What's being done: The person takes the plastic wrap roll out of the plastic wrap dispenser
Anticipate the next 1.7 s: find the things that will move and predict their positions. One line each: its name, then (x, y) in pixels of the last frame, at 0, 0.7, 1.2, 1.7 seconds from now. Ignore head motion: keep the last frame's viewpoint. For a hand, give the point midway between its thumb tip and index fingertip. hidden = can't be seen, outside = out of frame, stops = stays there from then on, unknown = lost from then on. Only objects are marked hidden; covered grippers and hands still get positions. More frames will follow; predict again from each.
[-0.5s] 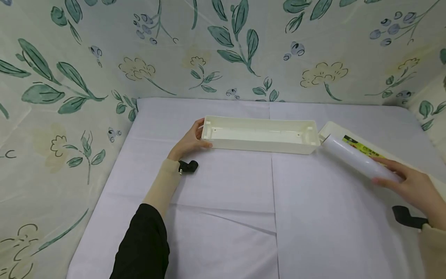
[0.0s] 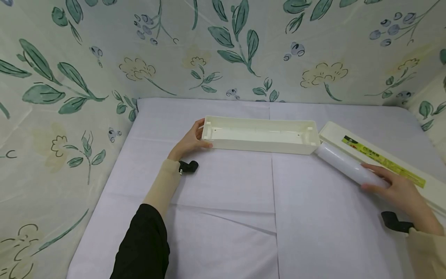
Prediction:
right hand: (367, 174) (364, 173) (366, 171) (371, 161)

